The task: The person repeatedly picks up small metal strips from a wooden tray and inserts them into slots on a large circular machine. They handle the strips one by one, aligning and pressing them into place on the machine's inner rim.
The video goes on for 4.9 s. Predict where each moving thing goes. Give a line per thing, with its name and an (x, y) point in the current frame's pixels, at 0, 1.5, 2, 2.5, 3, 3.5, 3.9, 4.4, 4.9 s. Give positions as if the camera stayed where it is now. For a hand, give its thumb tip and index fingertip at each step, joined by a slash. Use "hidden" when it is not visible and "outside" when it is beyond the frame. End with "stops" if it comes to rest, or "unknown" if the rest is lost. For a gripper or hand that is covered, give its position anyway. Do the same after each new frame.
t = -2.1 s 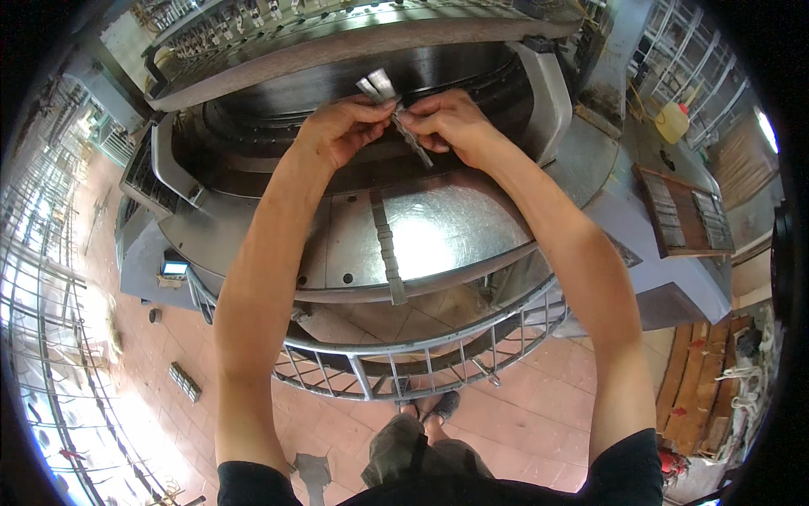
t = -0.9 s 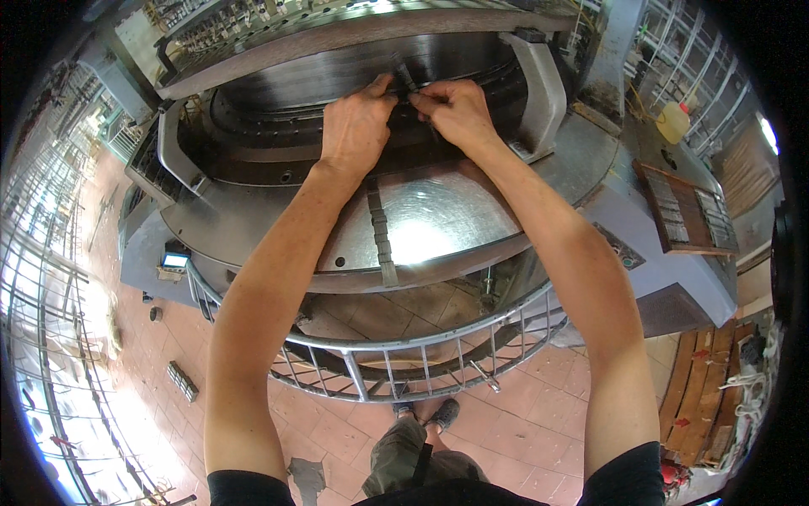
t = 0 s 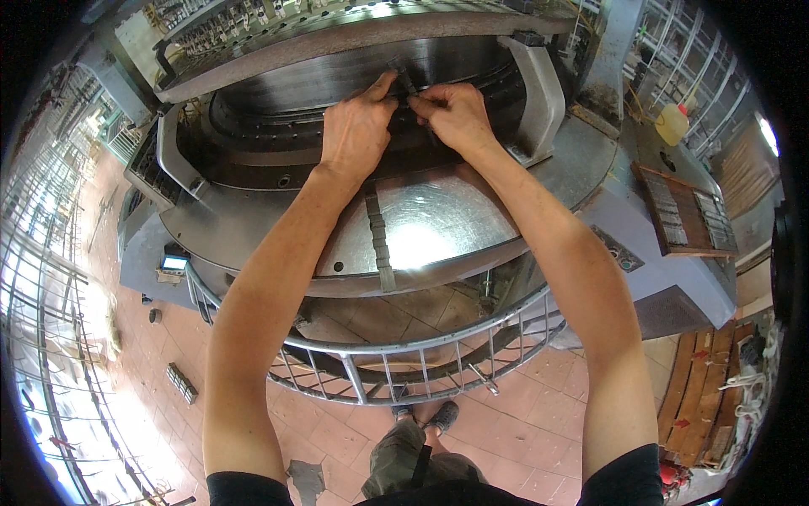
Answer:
bunch of thin metal strips: (413, 96) (415, 95) (417, 96) (408, 109) (408, 109) (407, 101) (406, 95) (409, 123) (413, 112)
left hand: (372, 121)/(390, 104) (379, 123)/(392, 115) (379, 122)/(392, 116) (362, 117)/(382, 105) (361, 121)/(370, 124) (367, 120)/(399, 96) (355, 117)/(374, 110) (362, 121)/(380, 113) (363, 117)/(379, 111)
right hand: (411, 100)/(415, 103) (413, 100)/(420, 105) (415, 100)/(421, 103) (399, 102)/(409, 112) (405, 117)/(411, 125) (416, 135)/(424, 149) (407, 111)/(416, 117) (413, 130)/(417, 129) (411, 122)/(417, 120)

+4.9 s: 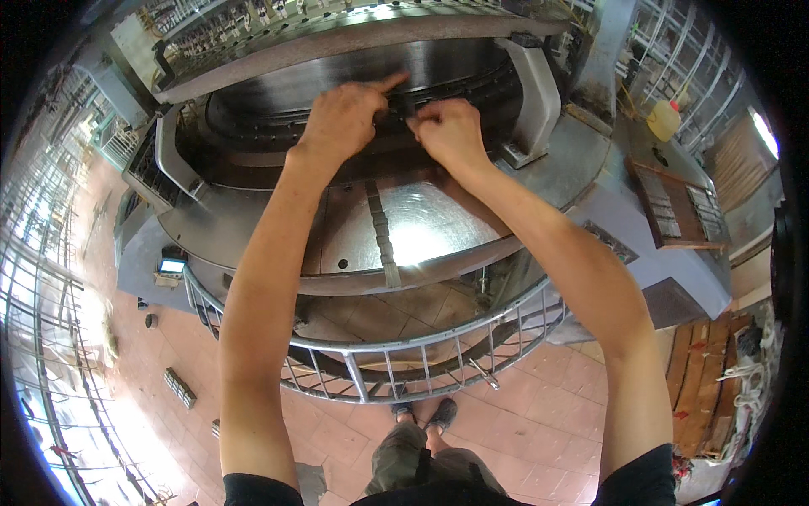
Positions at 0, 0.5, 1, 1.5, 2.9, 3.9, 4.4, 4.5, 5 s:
bunch of thin metal strips: (411, 111) (385, 109) (356, 108) (356, 111) (378, 104) (423, 94) stops
left hand: (362, 116)/(377, 111) (358, 105)/(372, 96) (366, 81)/(368, 72) (360, 85)/(362, 79) (370, 85)/(373, 81) (394, 114)/(406, 100) stops
right hand: (409, 121)/(415, 120) (393, 75)/(417, 73) (403, 66)/(388, 56) (394, 61)/(386, 60) (395, 86)/(395, 92) (423, 101)/(425, 108) stops

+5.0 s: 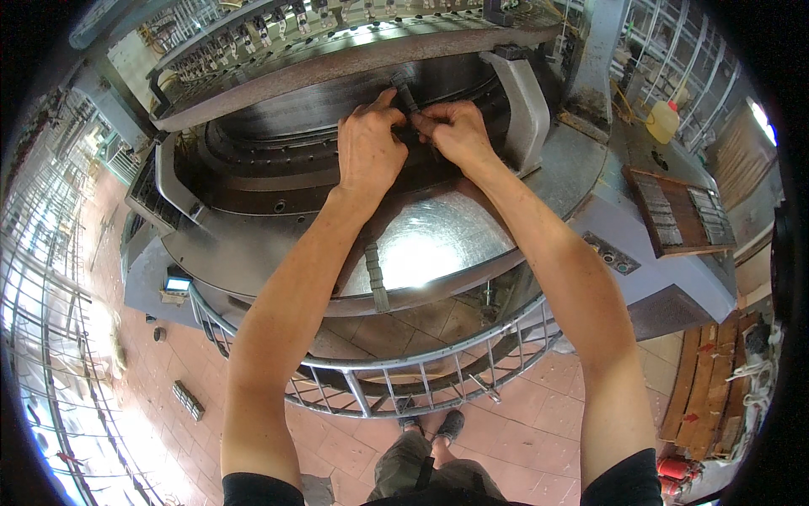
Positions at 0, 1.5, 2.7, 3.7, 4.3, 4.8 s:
left hand: (386, 134)/(398, 124) (385, 135)/(400, 123) (386, 142)/(404, 130) (387, 144)/(403, 132) (375, 131)/(396, 91) (370, 141)/(382, 132)
right hand: (414, 119)/(417, 128) (415, 118)/(418, 127) (416, 117)/(420, 125) (418, 120)/(421, 122) (410, 125)/(414, 125) (405, 140)/(418, 145)

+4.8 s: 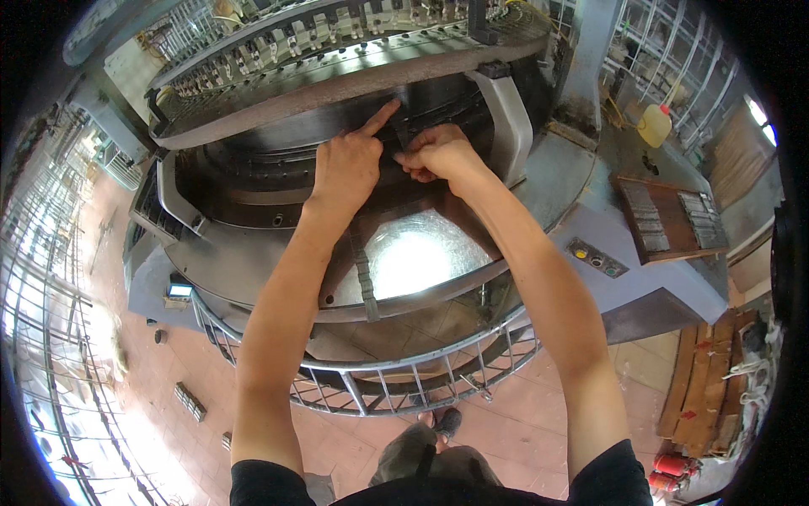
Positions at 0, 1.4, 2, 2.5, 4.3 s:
bunch of thin metal strips: (403, 137) (402, 139) (387, 106) hidden hidden
left hand: (362, 155)/(374, 146) (368, 146)/(380, 145) (362, 134)/(371, 127) (361, 129)/(368, 126) (348, 128)/(359, 121)
right hand: (395, 153)/(408, 157) (405, 149)/(413, 150) (388, 112)/(392, 109) (383, 99)/(390, 107) (367, 126)/(361, 115)

